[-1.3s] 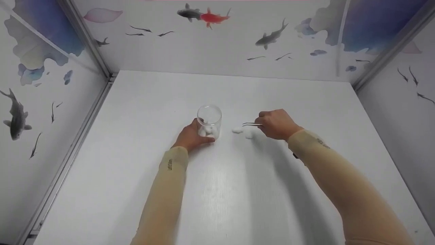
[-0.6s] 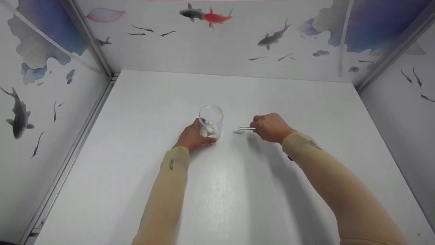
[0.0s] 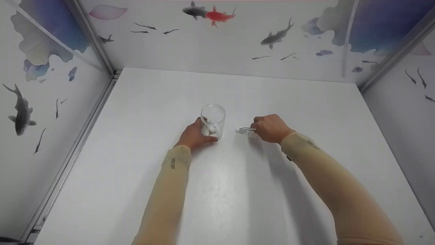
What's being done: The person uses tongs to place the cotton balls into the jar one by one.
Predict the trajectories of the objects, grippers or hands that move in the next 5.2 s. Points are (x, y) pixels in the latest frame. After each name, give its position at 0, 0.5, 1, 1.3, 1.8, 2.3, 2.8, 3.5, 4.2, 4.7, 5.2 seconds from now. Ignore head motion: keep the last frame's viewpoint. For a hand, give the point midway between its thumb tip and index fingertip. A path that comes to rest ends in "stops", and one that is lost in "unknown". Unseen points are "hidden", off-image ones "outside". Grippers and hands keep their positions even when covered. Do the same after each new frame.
metal tweezers: (250, 129) (250, 127) (255, 123) (257, 119) (247, 105) (228, 108) (226, 111) (254, 114) (265, 130) (265, 134) (263, 135)
white cotton ball: (241, 131) (241, 130) (245, 125) (247, 121) (235, 105) (216, 109) hidden hidden hidden hidden hidden
right hand: (257, 132) (258, 129) (263, 125) (264, 121) (254, 107) (236, 109) (234, 112) (260, 116) (272, 132) (272, 138) (269, 138)

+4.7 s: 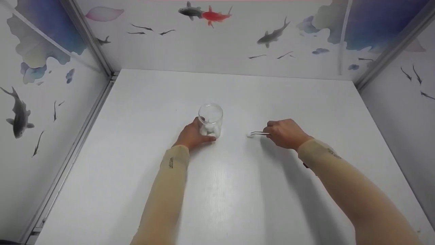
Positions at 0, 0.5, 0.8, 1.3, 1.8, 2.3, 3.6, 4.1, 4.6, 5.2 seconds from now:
metal tweezers: (262, 133) (261, 134) (260, 134) (261, 125) (250, 107) (229, 107) (229, 108) (254, 120) (250, 127) (242, 125)
white cotton ball: (249, 135) (249, 135) (250, 135) (251, 127) (239, 108) (218, 108) hidden hidden hidden hidden
right hand: (269, 136) (267, 137) (266, 136) (269, 128) (257, 109) (238, 108) (237, 111) (260, 124) (257, 131) (249, 129)

